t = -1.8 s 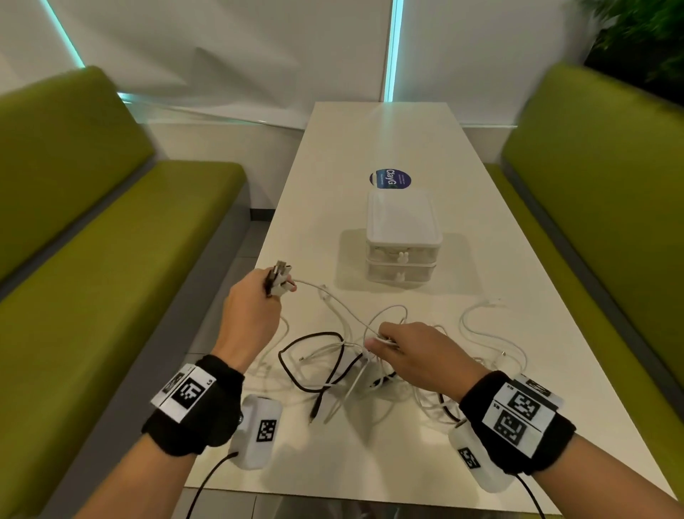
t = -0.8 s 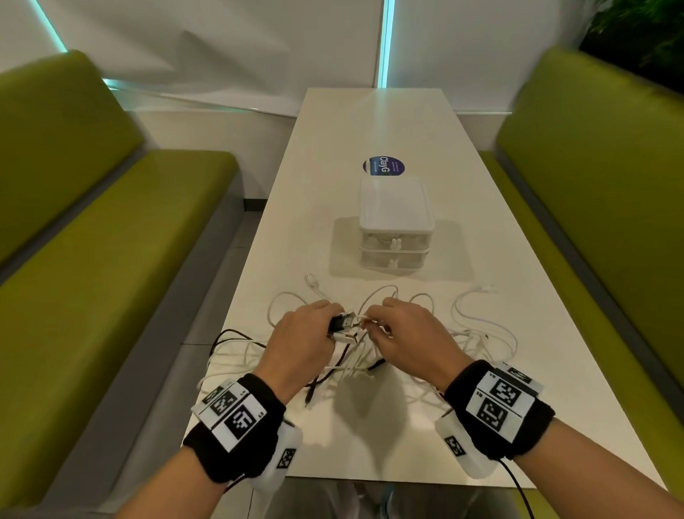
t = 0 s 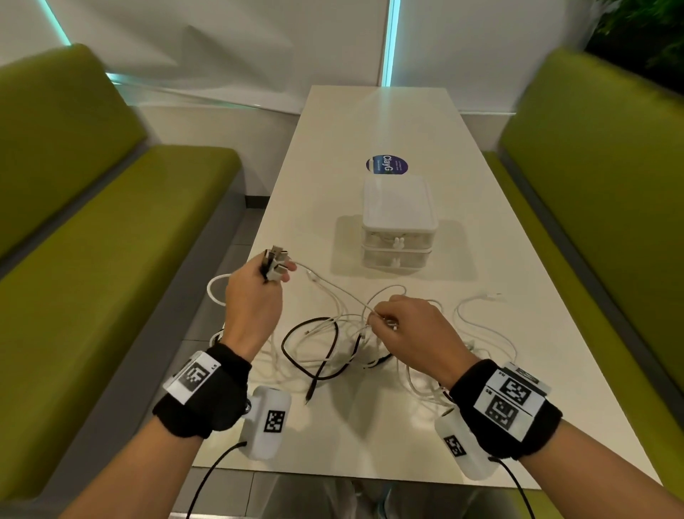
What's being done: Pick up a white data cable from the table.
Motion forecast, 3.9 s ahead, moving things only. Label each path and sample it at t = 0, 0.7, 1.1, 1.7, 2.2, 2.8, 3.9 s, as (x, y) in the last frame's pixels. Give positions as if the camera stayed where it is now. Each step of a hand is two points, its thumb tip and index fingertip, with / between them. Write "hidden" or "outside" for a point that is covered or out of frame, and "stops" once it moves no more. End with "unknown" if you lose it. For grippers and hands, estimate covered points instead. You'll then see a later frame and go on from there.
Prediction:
bundle of black and white data cables: (275, 264) (335, 297) (316, 286) (321, 284) (360, 325) (324, 294) (281, 299)
white data cable: (340, 289) (364, 309) (355, 295) (359, 294) (373, 316) (355, 305) (318, 303)
left hand: (269, 272)/(293, 272) (318, 307)/(339, 300) (293, 299)/(326, 260) (304, 288)/(327, 274) (333, 327)/(376, 290) (307, 304)/(328, 299) (269, 310)/(294, 293)
right hand: (371, 314)/(390, 339) (369, 325)/(382, 339) (373, 316)/(392, 341) (372, 317)/(381, 342) (368, 322)/(372, 335) (371, 327)/(373, 338) (340, 317)/(356, 342)

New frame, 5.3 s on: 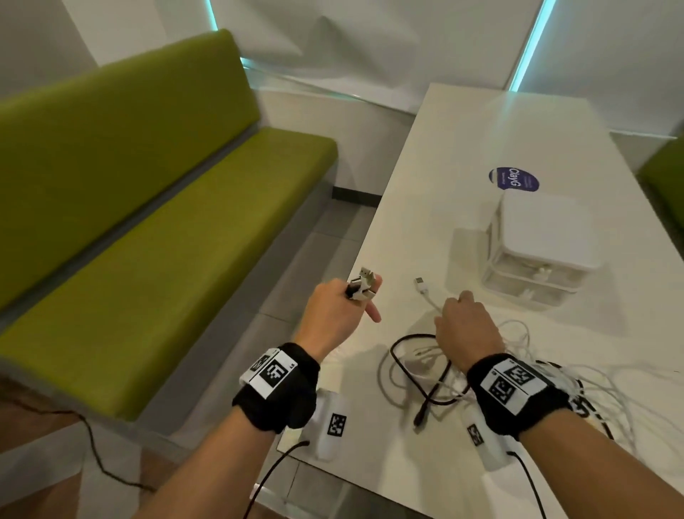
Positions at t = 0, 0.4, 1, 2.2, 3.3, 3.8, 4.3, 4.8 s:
bundle of black and white data cables: (361, 287) (375, 288) (406, 294) (395, 257) (399, 280) (488, 329) (441, 281) (370, 243)
white data cable: (433, 303) (429, 301) (444, 330) (440, 326) (460, 313) (507, 344) (485, 308) (463, 298)
left hand: (377, 273)/(379, 318) (400, 288)/(417, 305) (431, 281)/(470, 306) (436, 244)/(455, 292) (413, 279)/(434, 290) (468, 322)/(475, 336) (437, 288)/(460, 308) (388, 242)/(400, 255)
right hand: (445, 315)/(449, 314) (452, 306)/(446, 309) (456, 335)/(432, 317) (443, 333)/(471, 363) (484, 336)/(508, 362) (486, 339)/(495, 347) (493, 322)/(510, 349) (524, 340)/(532, 361)

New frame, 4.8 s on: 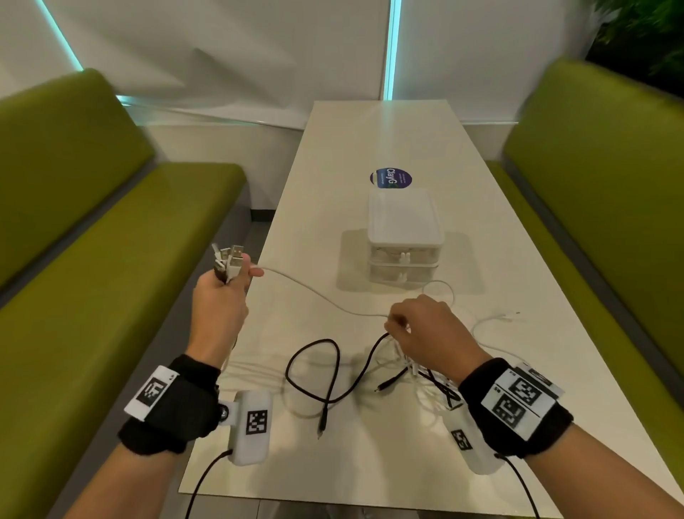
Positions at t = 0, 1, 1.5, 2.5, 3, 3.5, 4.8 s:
bundle of black and white data cables: (228, 264) (330, 281) (324, 288) (299, 256) (305, 290) (318, 293) (169, 300)
white data cable: (324, 295) (363, 304) (365, 280) (341, 299) (361, 282) (351, 297) (226, 307)
left hand: (245, 260)/(261, 270) (310, 295)/(326, 289) (308, 294)/(330, 250) (287, 265)/(309, 258) (289, 299)/(298, 303) (310, 306)/(340, 279) (147, 315)/(156, 309)
right hand: (387, 318)/(398, 334) (372, 331)/(376, 341) (373, 316)/(374, 324) (365, 334)/(368, 333) (384, 301)/(384, 320) (363, 310)/(355, 305) (292, 352)/(313, 346)

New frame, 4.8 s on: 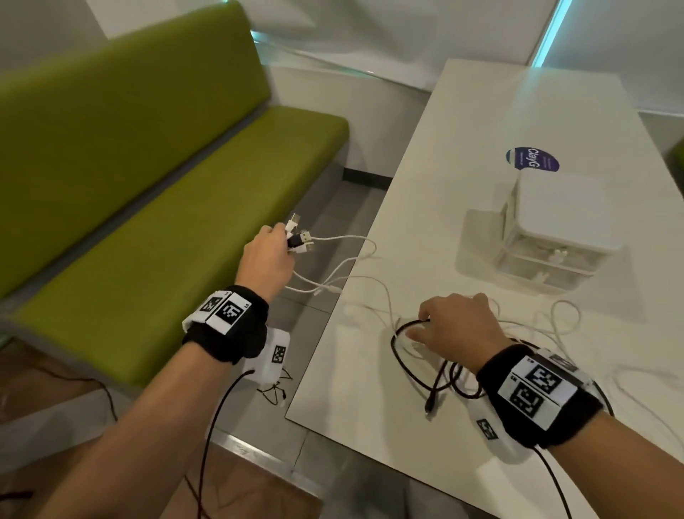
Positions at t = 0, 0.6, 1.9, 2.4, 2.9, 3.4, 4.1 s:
bundle of black and white data cables: (298, 239) (273, 235) (452, 241) (472, 229) (506, 248) (459, 202) (524, 290)
white data cable: (347, 260) (292, 279) hidden hidden hidden hidden hidden
white data cable: (386, 291) (386, 291) (526, 268) (621, 255) (622, 307) (617, 306) (634, 305)
left hand: (278, 248)/(285, 245) (262, 249)/(271, 249) (476, 239)/(480, 262) (504, 213)/(516, 228) (560, 252)/(571, 284) (484, 182)/(539, 234) (516, 300)/(500, 314)
right hand: (406, 323)/(425, 323) (405, 314)/(449, 330) (495, 269)/(495, 285) (560, 274)/(551, 295) (540, 305)/(538, 318) (537, 310)/(571, 350) (538, 295)/(570, 328)

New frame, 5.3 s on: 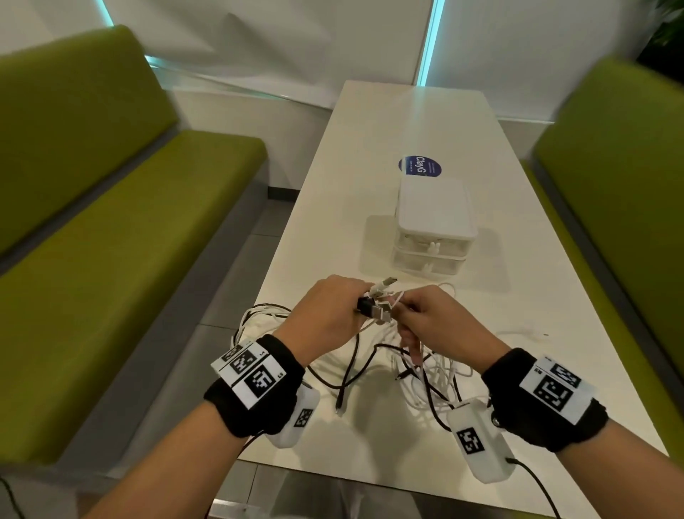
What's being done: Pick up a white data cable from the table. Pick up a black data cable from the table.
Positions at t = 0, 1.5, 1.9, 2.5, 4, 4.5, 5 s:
bundle of black and white data cables: (374, 305) (344, 271) (309, 246) (379, 311) (384, 325) (311, 254) (251, 254)
white data cable: (398, 299) (379, 290) (357, 272) (400, 306) (397, 323) (363, 281) (274, 289)
left hand: (361, 304)/(369, 312) (330, 279)/(357, 276) (292, 256)/(314, 246) (353, 311)/(390, 302) (358, 322)/(385, 307) (303, 264)/(318, 264) (242, 259)/(242, 270)
right hand: (384, 298)/(395, 330) (386, 310)/(408, 333) (396, 314)/(406, 343) (391, 311)/(403, 338) (395, 330)/(395, 347) (391, 314)/(399, 330) (344, 295)/(353, 315)

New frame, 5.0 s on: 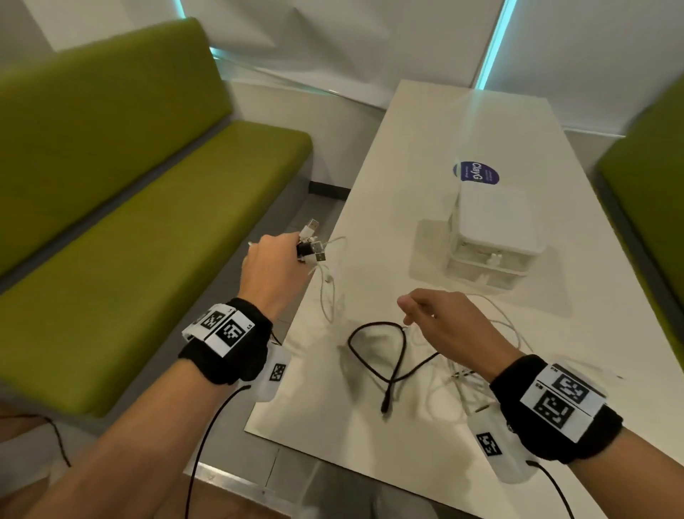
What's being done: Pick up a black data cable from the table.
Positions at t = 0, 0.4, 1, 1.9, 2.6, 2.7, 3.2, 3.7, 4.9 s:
bundle of black and white data cables: (310, 246) (231, 236) (238, 256) (147, 175) (241, 232) (273, 248) (367, 295) (367, 282) (360, 288)
white data cable: (328, 284) (238, 272) (261, 291) (246, 262) hidden hidden hidden hidden hidden
black data cable: (389, 358) (389, 358) (389, 358) (389, 358) (389, 358) (389, 358) (399, 382) (445, 343) (385, 356)
left hand: (301, 251)/(300, 261) (220, 249)/(224, 251) (249, 262)/(258, 269) (169, 157)/(190, 181) (269, 225)/(273, 263) (297, 244)/(290, 286) (368, 301)/(384, 316) (387, 271)/(395, 307) (390, 281)/(404, 290)
right hand: (400, 297)/(405, 318) (357, 319)/(356, 327) (349, 326)/(348, 330) (144, 283)/(154, 277) (252, 309)/(243, 298) (298, 302)/(286, 291) (387, 352)/(387, 346) (444, 290)/(447, 284) (399, 391)/(378, 373)

